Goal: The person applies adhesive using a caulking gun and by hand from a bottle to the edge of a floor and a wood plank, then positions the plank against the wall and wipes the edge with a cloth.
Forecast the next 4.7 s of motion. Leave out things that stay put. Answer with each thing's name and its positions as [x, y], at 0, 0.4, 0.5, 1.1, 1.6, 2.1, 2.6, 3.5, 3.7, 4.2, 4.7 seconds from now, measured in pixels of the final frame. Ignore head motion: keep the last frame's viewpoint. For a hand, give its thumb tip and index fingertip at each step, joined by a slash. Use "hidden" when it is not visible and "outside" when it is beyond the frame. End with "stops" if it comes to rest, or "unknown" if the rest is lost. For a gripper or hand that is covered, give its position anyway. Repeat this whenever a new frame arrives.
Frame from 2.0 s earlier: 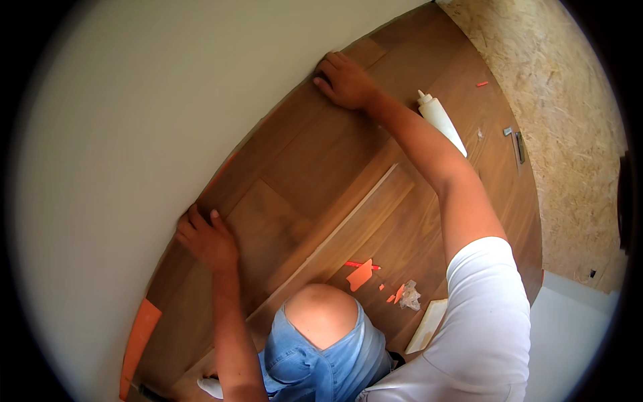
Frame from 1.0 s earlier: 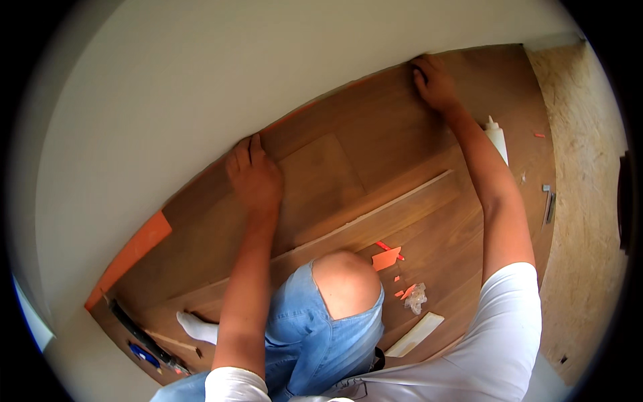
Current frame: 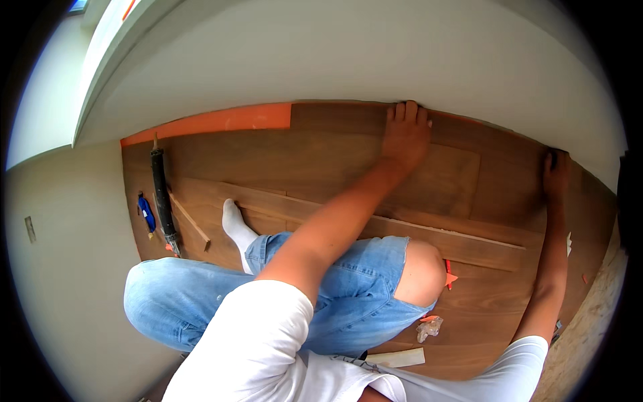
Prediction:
white glue bottle: [569, 243] [569, 243] [569, 243] [558, 266] [545, 317] [490, 369] [197, 388] [165, 235] [164, 236] [158, 242] [170, 218]
black caulking gun: [162, 199] [162, 199] [162, 199] [162, 199] [162, 199] [162, 199] [162, 199] [173, 200] [163, 206] [149, 217] [151, 205]
metal square ruler: hidden hidden hidden hidden hidden hidden [172, 232] [172, 232] [172, 232] [176, 222] [180, 212]
left hand: [430, 123]/[422, 116] [419, 124]/[417, 116] [420, 123]/[420, 112] [422, 131]/[424, 119] [277, 161]/[287, 148] [189, 207]/[189, 194] [197, 228]/[199, 221] [193, 201]/[181, 197] [181, 206]/[170, 204] [164, 215]/[157, 219] [164, 204]/[153, 210]
right hand: [552, 154]/[555, 149] [545, 155]/[551, 148] [546, 162]/[551, 155] [538, 274]/[552, 281] [537, 307]/[546, 306] [520, 302]/[539, 293] [372, 316]/[443, 288] [230, 198]/[246, 164] [231, 202]/[241, 171] [219, 208]/[229, 178] [218, 181]/[234, 152]

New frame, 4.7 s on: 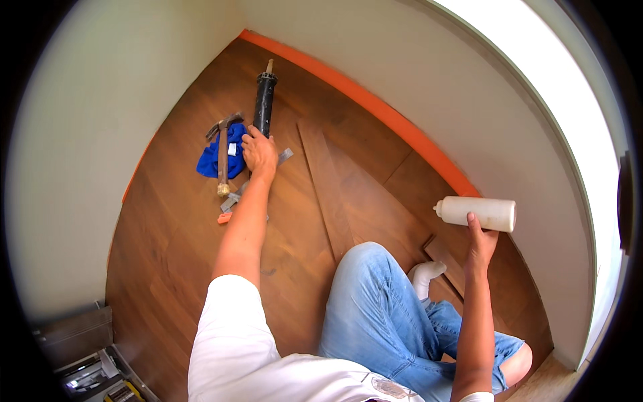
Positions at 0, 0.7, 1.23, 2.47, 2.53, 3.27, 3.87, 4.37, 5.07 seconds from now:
white glue bottle: [476, 213] [379, 83] [386, 101] [465, 173] [473, 180] [516, 228] [513, 227] [512, 227] [530, 238]
black caulking gun: [261, 123] [270, 145] stops
metal square ruler: [273, 164] [253, 196] stops
left hand: [271, 138]/[249, 128] [303, 174]/[304, 158] [301, 174]/[301, 159] [299, 172]/[298, 159] [299, 172]/[297, 159] stops
right hand: [470, 214]/[483, 203] [367, 87]/[382, 70] [379, 94]/[396, 87] [467, 166]/[478, 169] [475, 175]/[486, 178] [519, 220]/[527, 225] [515, 220]/[519, 225] [515, 221]/[519, 228] [528, 232]/[538, 240]

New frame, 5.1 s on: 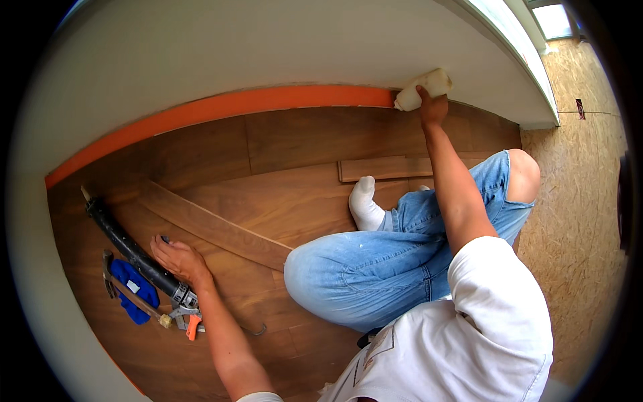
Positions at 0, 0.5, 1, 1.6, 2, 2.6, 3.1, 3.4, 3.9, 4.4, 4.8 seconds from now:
white glue bottle: [423, 89] [401, 83] [412, 92] [216, 107] [103, 140] [106, 146] [122, 151] [335, 103] [520, 130] [493, 173] [483, 185]
left hand: [169, 243]/[157, 235] [169, 243]/[157, 235] [172, 241]/[160, 235] [176, 241]/[161, 235] [180, 239]/[166, 232] [180, 240]/[164, 233] [180, 238]/[164, 232] [181, 234]/[166, 227] [187, 233]/[177, 230] [282, 294]/[280, 294] [288, 308]/[283, 306]
right hand: [418, 87]/[432, 86] [399, 86]/[409, 71] [413, 89]/[428, 80] [264, 87]/[276, 68] [128, 121]/[142, 91] [130, 124]/[141, 97] [168, 108]/[181, 81] [363, 78]/[354, 77] [523, 125]/[513, 123] [494, 170]/[486, 167] [483, 184]/[475, 180]

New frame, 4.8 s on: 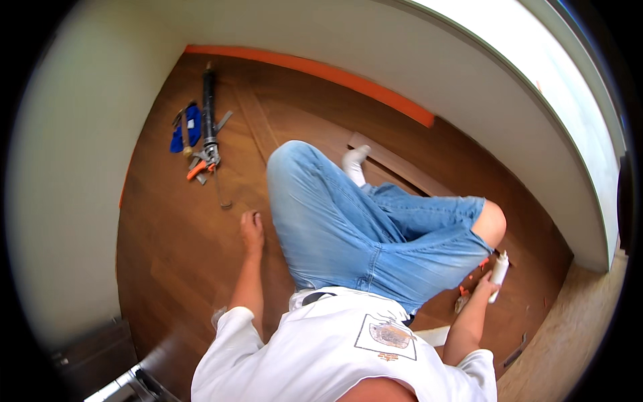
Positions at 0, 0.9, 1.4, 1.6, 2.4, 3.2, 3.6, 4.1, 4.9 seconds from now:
white glue bottle: [498, 276] [504, 244] [507, 216] stops
orange underlay scrap: hidden hidden hidden hidden hidden [416, 96] [412, 116] hidden hidden
left hand: [257, 214]/[256, 211] [349, 108]/[350, 104] [393, 103]/[397, 105] [393, 103]/[395, 104] [390, 100]/[396, 101] [398, 98]/[397, 98] [381, 96]/[385, 95] [378, 93]/[386, 92] [397, 101]/[404, 96]
right hand: [502, 283]/[498, 276] [427, 124]/[426, 122] [403, 110]/[403, 111] [400, 108]/[403, 111] [405, 102]/[407, 104] [416, 93]/[413, 97] [415, 112]/[414, 116] [416, 109]/[411, 104] [408, 101]/[408, 103]

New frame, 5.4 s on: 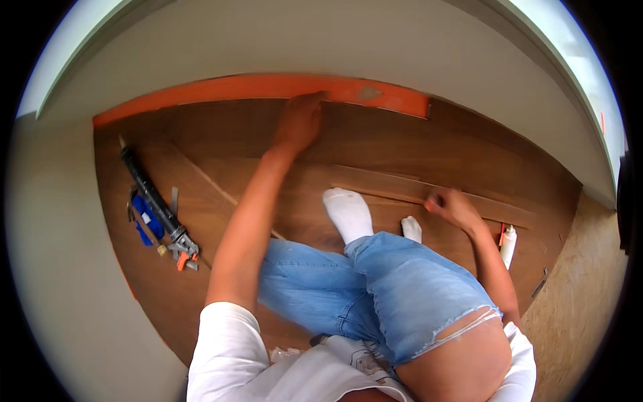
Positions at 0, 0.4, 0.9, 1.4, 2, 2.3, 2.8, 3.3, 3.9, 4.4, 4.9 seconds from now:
orange underlay scrap: [430, 204] [453, 250] [453, 250] hidden hidden hidden hidden hidden hidden hidden hidden
left hand: [318, 106]/[329, 94] [250, 170]/[252, 158] [195, 132]/[199, 125] [180, 104]/[182, 95] [164, 102]/[168, 97] [162, 102]/[169, 95] [165, 99]/[170, 90] [165, 95]/[170, 90] [164, 98]/[169, 90] [163, 95]/[167, 90] [160, 103]/[164, 94]
right hand: [429, 207]/[434, 207] [434, 169]/[440, 172] [288, 97]/[289, 96] [196, 92]/[196, 90] [169, 96]/[175, 94] [170, 96]/[175, 95] [172, 93]/[180, 90] [172, 94]/[180, 91] [168, 94]/[178, 92] [176, 86]/[178, 81] [256, 174]/[260, 176]

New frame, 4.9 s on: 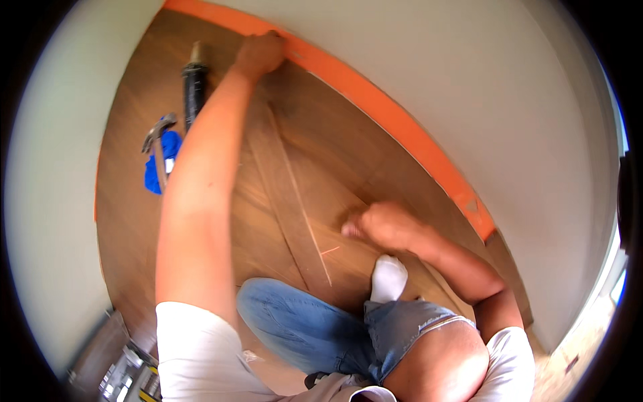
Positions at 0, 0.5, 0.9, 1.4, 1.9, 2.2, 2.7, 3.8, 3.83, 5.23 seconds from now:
thin orange underlay scrap: [349, 230] [325, 245] stops
left hand: [280, 49]/[288, 43] [381, 115]/[387, 114] [381, 116]/[386, 115] [378, 117]/[384, 116] [380, 117]/[384, 118] [381, 116]/[382, 117] [383, 116]/[383, 116] [385, 117]/[380, 117] [385, 117]/[380, 118] [301, 107]/[302, 101]
right hand: [361, 221]/[359, 222] [405, 130]/[400, 122] [404, 129]/[403, 125] [406, 125]/[407, 130] [405, 124]/[405, 132] [404, 127]/[405, 132] [403, 126]/[402, 126] [404, 131]/[404, 128] [404, 130]/[404, 129] [374, 237]/[371, 232]

